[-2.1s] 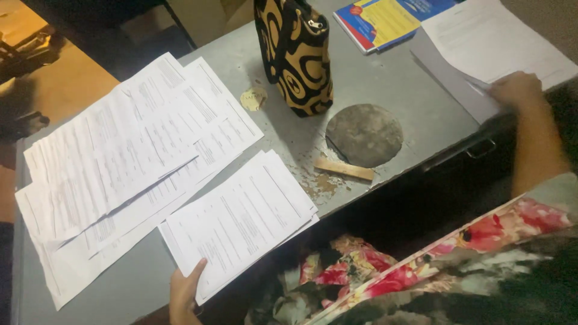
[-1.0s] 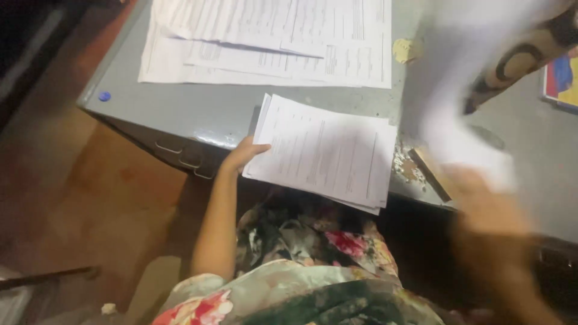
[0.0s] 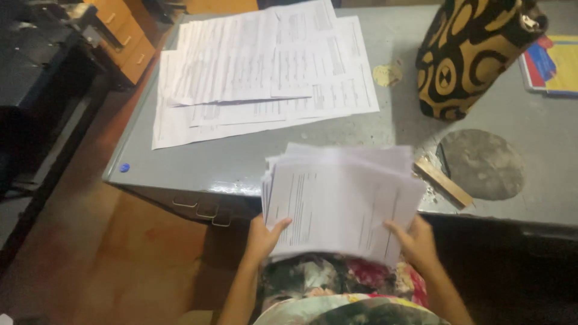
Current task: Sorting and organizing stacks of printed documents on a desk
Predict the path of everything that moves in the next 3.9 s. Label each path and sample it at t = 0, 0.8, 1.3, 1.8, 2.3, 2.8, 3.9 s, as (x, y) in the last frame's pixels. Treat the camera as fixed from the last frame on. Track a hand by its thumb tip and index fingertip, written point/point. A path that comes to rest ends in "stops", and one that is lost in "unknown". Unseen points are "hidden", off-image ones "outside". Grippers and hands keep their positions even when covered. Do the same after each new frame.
stack of printed documents: (340, 204) (357, 167) (353, 162) (347, 164) (331, 170) (340, 174) (339, 169)
flat wooden stick: (443, 182) (443, 182) (443, 182) (443, 182) (445, 183) (338, 203) (404, 154)
left hand: (290, 220)/(283, 211) (291, 169)/(277, 145) (290, 162)/(279, 156) (296, 183)/(285, 172) (303, 207)/(294, 202) (332, 223)/(327, 214) (322, 210)/(320, 211)
right hand: (389, 223)/(395, 213) (415, 172)/(427, 124) (400, 159)/(408, 156) (383, 181)/(389, 165) (414, 177)/(424, 158) (333, 200)/(330, 192) (396, 152)/(395, 140)

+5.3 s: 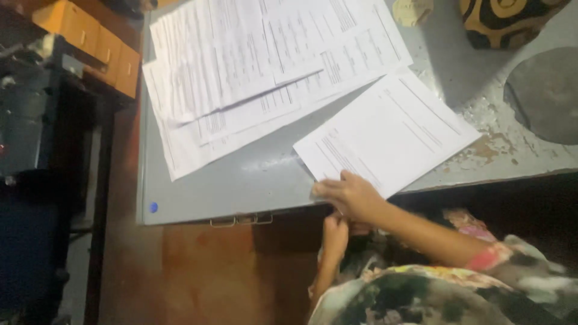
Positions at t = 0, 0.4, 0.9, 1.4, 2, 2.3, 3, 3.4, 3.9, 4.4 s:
stack of printed documents: (387, 137) (378, 147) (380, 147) (380, 142) (375, 167) (384, 206) (421, 151) (409, 150) (386, 156) (391, 148)
flat wooden stick: (336, 195) (388, 79) (448, 125) (436, 156) (542, 109) (516, 123) (516, 123) (516, 123) (514, 110) (404, 209)
left hand: (353, 211)/(360, 208) (361, 208)/(368, 211) (356, 215)/(364, 222) (350, 214)/(357, 222) (340, 233)/(343, 245) (334, 262)/(333, 277) (328, 194)/(314, 175) (330, 198)/(318, 179) (353, 210)/(347, 205) (371, 216)/(368, 204)
right hand: (326, 196)/(313, 192) (373, 79)/(374, 79) (422, 115)/(410, 137) (402, 165)/(388, 144) (473, 113)/(491, 79) (489, 182)/(475, 207) (485, 160)/(496, 138) (460, 154)/(465, 141) (483, 116)/(506, 85) (380, 211)/(361, 187)

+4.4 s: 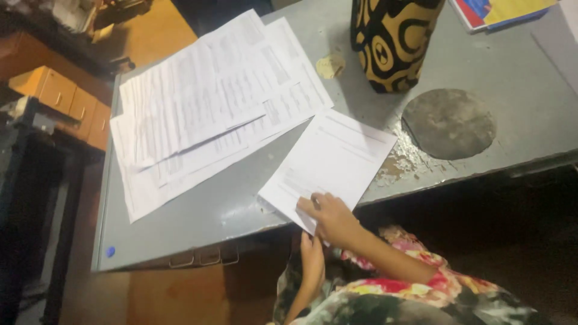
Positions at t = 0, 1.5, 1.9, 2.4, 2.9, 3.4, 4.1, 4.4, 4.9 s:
stack of printed documents: (329, 168) (320, 169) (327, 172) (318, 176) (320, 174) (320, 176) (327, 226) (325, 213) (325, 178)
flat wooden stick: (317, 206) (262, 188) (269, 207) (308, 131) (336, 165) (389, 129) (397, 127) stops
left hand: (318, 229)/(316, 219) (305, 227)/(310, 228) (301, 233)/(307, 230) (296, 232)/(302, 228) (296, 233)/(301, 228) (297, 236)/(300, 230) (277, 263)/(279, 256) (275, 245)/(268, 232) (265, 202)/(245, 195)
right hand: (319, 220)/(299, 200) (268, 197)/(262, 199) (266, 210)/(262, 208) (304, 133)/(295, 134) (332, 171)/(330, 161) (382, 133)/(381, 120) (375, 206)/(369, 217) (371, 212)/(374, 201) (357, 169)/(373, 139)

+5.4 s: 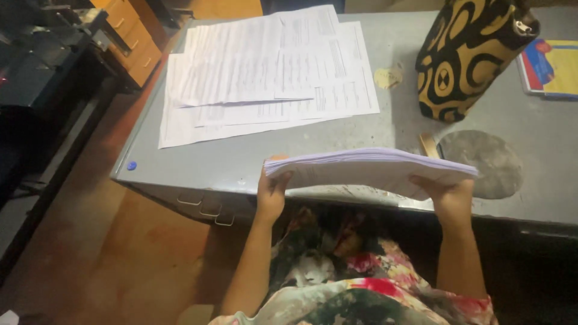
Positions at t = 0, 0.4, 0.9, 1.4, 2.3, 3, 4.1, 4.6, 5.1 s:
stack of printed documents: (368, 172) (366, 181) (352, 177) (348, 183) (355, 180) (354, 183) (350, 180) (352, 181) (343, 184)
flat wooden stick: (430, 148) (430, 148) (429, 151) (428, 154) (311, 160) (319, 167) (287, 172) (316, 160) (372, 177)
left hand: (289, 172)/(283, 158) (297, 194)/(294, 193) (294, 176)/(302, 175) (278, 211)/(281, 211) (307, 207)/(304, 221) (306, 208)/(303, 224) (303, 205)/(306, 215) (302, 210)/(305, 220) (300, 207)/(304, 215)
right hand: (401, 176)/(419, 162) (400, 193)/(412, 179) (391, 163)/(389, 162) (423, 166)/(439, 149) (305, 161)/(303, 150) (315, 171)/(313, 158) (283, 179)/(275, 166) (312, 164)/(306, 154) (364, 177)/(367, 162)

